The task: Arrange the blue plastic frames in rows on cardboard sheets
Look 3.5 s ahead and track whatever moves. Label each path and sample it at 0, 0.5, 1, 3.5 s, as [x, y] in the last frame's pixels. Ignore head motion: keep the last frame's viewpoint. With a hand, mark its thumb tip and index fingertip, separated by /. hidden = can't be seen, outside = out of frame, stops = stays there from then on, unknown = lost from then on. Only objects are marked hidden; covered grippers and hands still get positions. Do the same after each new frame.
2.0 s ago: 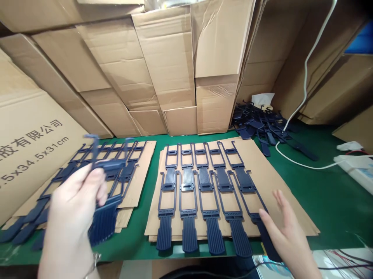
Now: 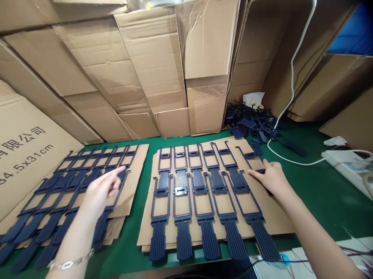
blue plastic frame: [256, 164] [254, 163] [245, 162] [247, 161]
right hand: [251, 167]/[263, 160] [250, 159]/[259, 150] [239, 157]/[242, 144] unknown

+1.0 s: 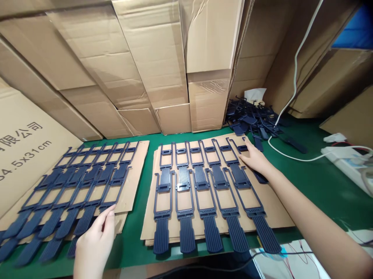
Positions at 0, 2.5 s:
left hand: [112, 212]/[114, 207] [220, 146]/[223, 148]

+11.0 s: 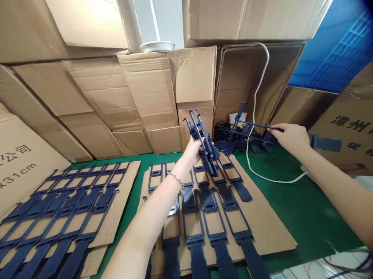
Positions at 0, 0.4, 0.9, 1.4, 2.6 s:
blue plastic frame: [280, 132] [264, 128] [216, 139] [200, 153] [182, 156]
bunch of blue plastic frames: [203, 146] [197, 142] [173, 156] [164, 150] [144, 191]
left hand: [207, 139]/[204, 135] [198, 133]/[200, 139] [177, 135]/[180, 145] [169, 128]/[180, 133] [151, 155]/[153, 175]
right hand: [271, 131]/[271, 129] [265, 129]/[265, 128] [220, 133]/[224, 138] [187, 145]/[194, 149] [177, 124]/[171, 131]

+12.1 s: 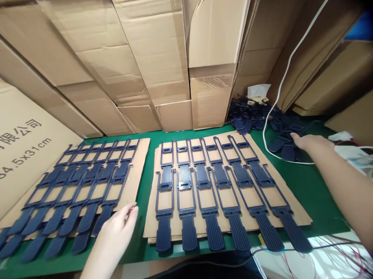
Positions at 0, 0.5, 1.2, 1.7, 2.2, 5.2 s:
blue plastic frame: [249, 155] [249, 155] [249, 155] [244, 157] [236, 157] [120, 158]
blue plastic frame: [253, 201] [253, 201] [253, 201] [250, 205] [242, 206] [83, 200]
blue plastic frame: [277, 201] [277, 201] [277, 201] [273, 204] [264, 204] [98, 202]
cardboard sheet: [214, 184] [214, 184] [214, 183] [210, 190] [202, 191] [70, 184]

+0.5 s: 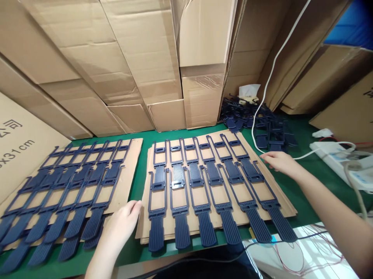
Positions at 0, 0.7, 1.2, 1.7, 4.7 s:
blue plastic frame: [240, 152] [240, 152] [235, 155] [228, 155] [114, 159]
blue plastic frame: [245, 197] [245, 197] [242, 202] [235, 203] [72, 205]
blue plastic frame: [265, 195] [265, 195] [263, 199] [254, 200] [89, 205]
cardboard sheet: [207, 182] [207, 181] [203, 188] [195, 190] [58, 188]
right hand: [263, 158]/[260, 158] [263, 163]/[259, 161] [253, 162]/[256, 164] [245, 166]/[247, 162] [124, 164]/[128, 167]

